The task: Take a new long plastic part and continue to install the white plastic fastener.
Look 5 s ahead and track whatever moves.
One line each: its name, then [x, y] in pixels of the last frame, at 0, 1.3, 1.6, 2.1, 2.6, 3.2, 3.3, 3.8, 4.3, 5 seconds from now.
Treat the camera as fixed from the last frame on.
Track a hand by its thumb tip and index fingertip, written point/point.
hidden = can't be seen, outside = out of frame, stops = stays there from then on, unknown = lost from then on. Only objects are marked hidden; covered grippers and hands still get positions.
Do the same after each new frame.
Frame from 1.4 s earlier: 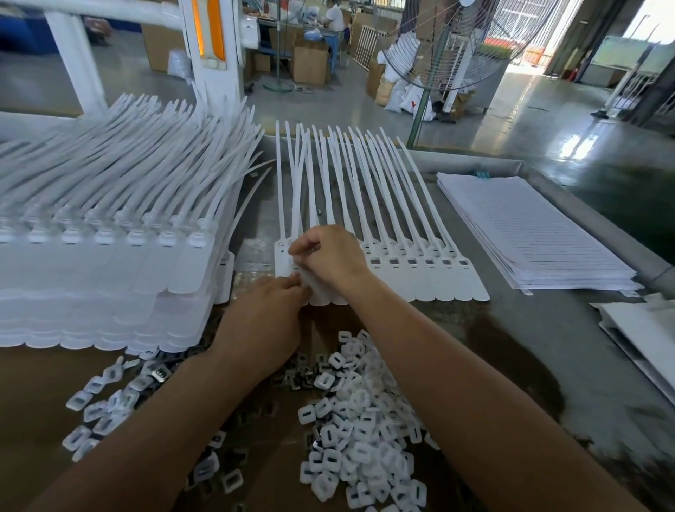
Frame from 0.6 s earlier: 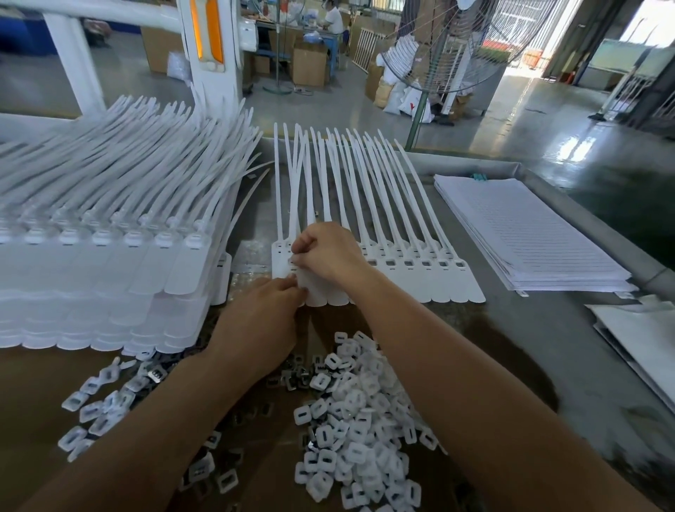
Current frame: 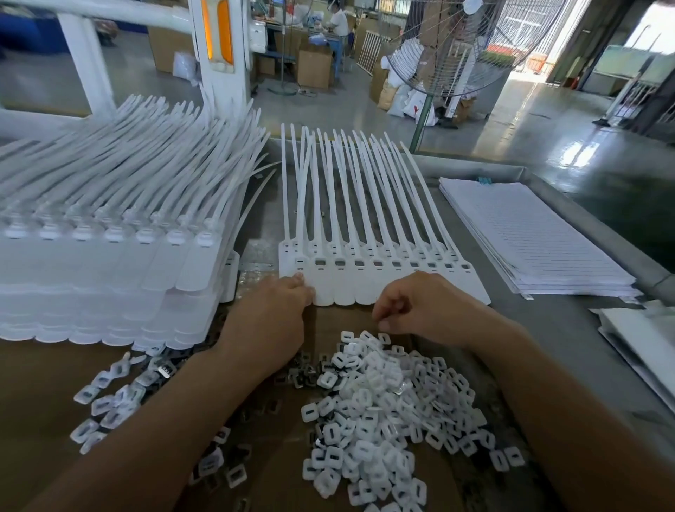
small white plastic fastener: hidden [329, 248] [320, 258] stops
small white plastic fastener: hidden hidden hidden hidden hidden hidden hidden [373, 333] [361, 263] [340, 260]
right hand: [371, 326]/[367, 323] [331, 249]/[323, 243] [320, 252]/[314, 255] [321, 253]/[311, 251] [318, 255]/[315, 250] [354, 303]/[345, 295] [364, 322]/[353, 314] [366, 333]/[368, 323] [358, 262]/[357, 263] [341, 253]/[336, 258]

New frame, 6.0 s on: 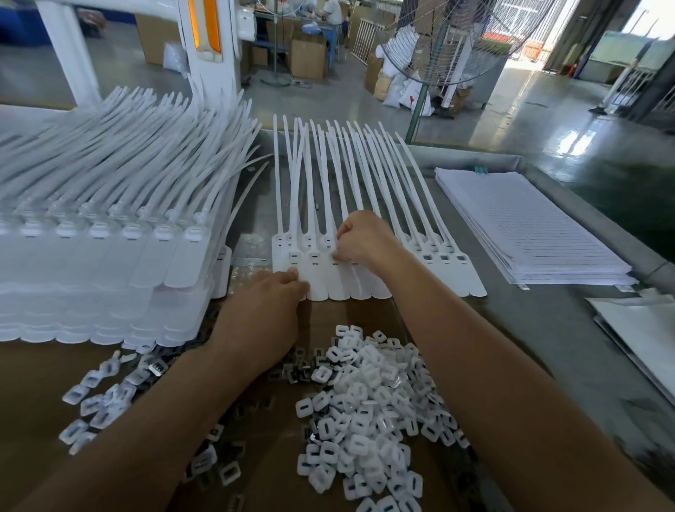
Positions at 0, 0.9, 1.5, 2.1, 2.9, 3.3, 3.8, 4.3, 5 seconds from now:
small white plastic fastener: hidden hidden [354, 331] [360, 251] [352, 254] stops
small white plastic fastener: hidden hidden hidden hidden hidden hidden hidden [341, 332] [360, 295]
left hand: [290, 292]/[311, 280] [287, 294]/[311, 273] [284, 292]/[312, 269] [281, 298]/[309, 280] [286, 295]/[310, 283] [288, 293]/[310, 282] [289, 291]/[311, 276] [283, 296]/[310, 270] [285, 293]/[311, 267]
right hand: [335, 250]/[336, 245] [344, 290]/[339, 287] [345, 331]/[350, 325] [361, 250]/[354, 249] [352, 252]/[346, 251] [350, 254]/[352, 241] [353, 258]/[349, 246] [333, 323]/[331, 321] [357, 297]/[349, 289]

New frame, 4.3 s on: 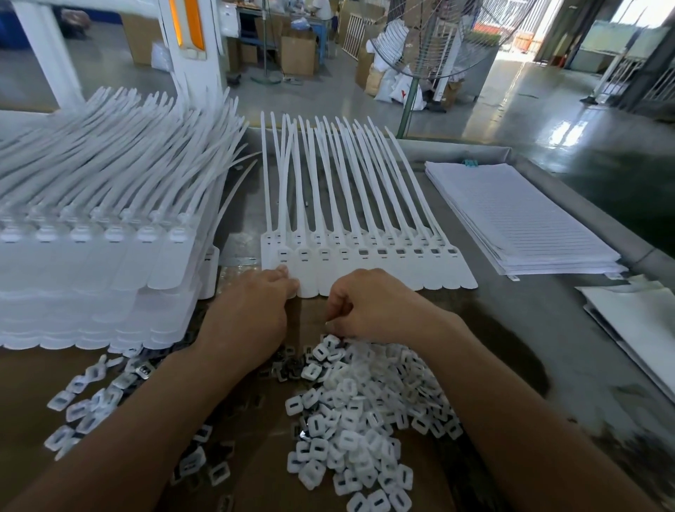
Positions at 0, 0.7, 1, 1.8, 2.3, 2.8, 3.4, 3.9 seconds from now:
small white plastic fastener: [330, 328] [348, 291] [364, 252] [360, 248] [363, 250] stops
small white plastic fastener: hidden hidden hidden hidden hidden hidden [368, 334] [378, 305]
right hand: [323, 320]/[322, 318] [347, 293]/[338, 285] [364, 259]/[356, 253] [361, 247]/[355, 248] [359, 249]/[358, 243] [368, 265]/[357, 256] [364, 338]/[355, 330] [371, 310]/[368, 300]

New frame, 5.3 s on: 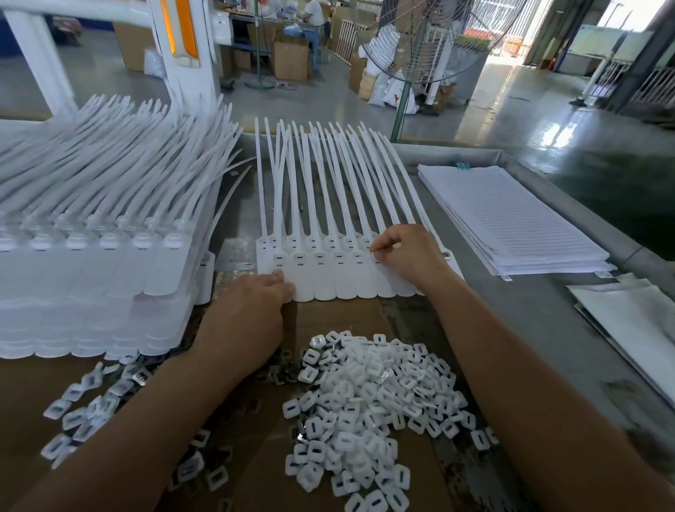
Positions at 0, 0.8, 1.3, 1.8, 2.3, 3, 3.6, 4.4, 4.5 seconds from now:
small white plastic fastener: hidden hidden hidden hidden [380, 338] [407, 250] [394, 253] stops
right hand: [372, 251]/[368, 250] [372, 250]/[375, 240] [376, 253]/[377, 248] [377, 317]/[372, 310] [368, 337]/[373, 327] [406, 251]/[402, 243] [392, 249]/[388, 252] [391, 254]/[389, 246] [389, 253]/[389, 246]

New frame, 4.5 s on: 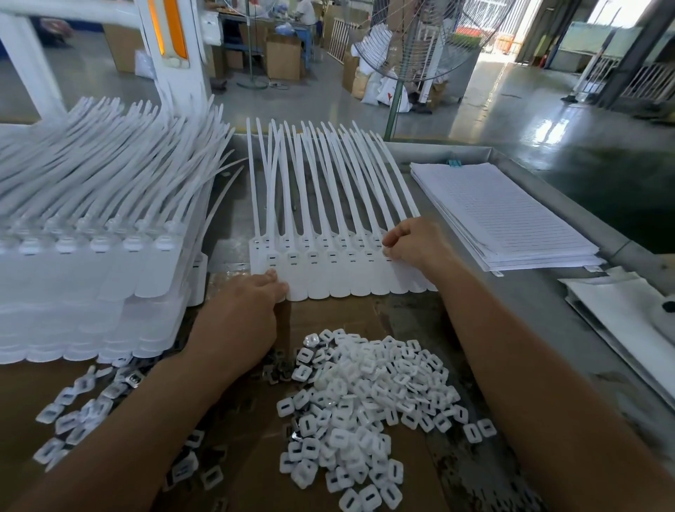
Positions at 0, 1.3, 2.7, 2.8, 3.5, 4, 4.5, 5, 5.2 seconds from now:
small white plastic fastener: hidden [387, 345] [401, 248] [402, 249] [404, 253] stops
small white plastic fastener: hidden hidden hidden hidden hidden hidden [409, 344] [405, 314] [406, 299]
right hand: [382, 251]/[381, 244] [379, 349]/[376, 340] [401, 247]/[395, 246] [401, 246]/[396, 246] [398, 251]/[399, 240] [408, 268]/[401, 257] [404, 350]/[402, 341] [399, 309]/[402, 309] [401, 301]/[390, 300]

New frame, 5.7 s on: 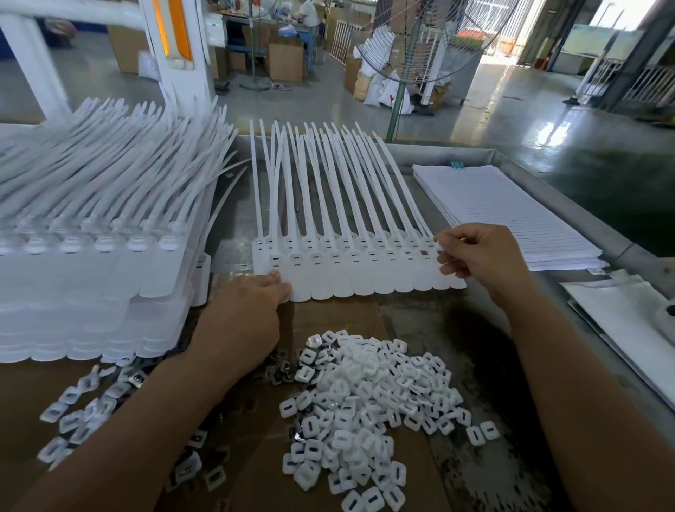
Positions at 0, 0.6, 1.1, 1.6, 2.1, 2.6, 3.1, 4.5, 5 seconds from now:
small white plastic fastener: [438, 245] [426, 250] stops
small white plastic fastener: hidden hidden hidden hidden hidden hidden [397, 331] [440, 253] [441, 256]
right hand: [437, 237]/[433, 237] [429, 241]/[423, 241] [424, 248]/[418, 249] [419, 250]/[421, 239] [428, 244]/[424, 240] [406, 320]/[399, 311] [385, 327]/[390, 326] [439, 251]/[436, 248] [436, 253]/[438, 244]

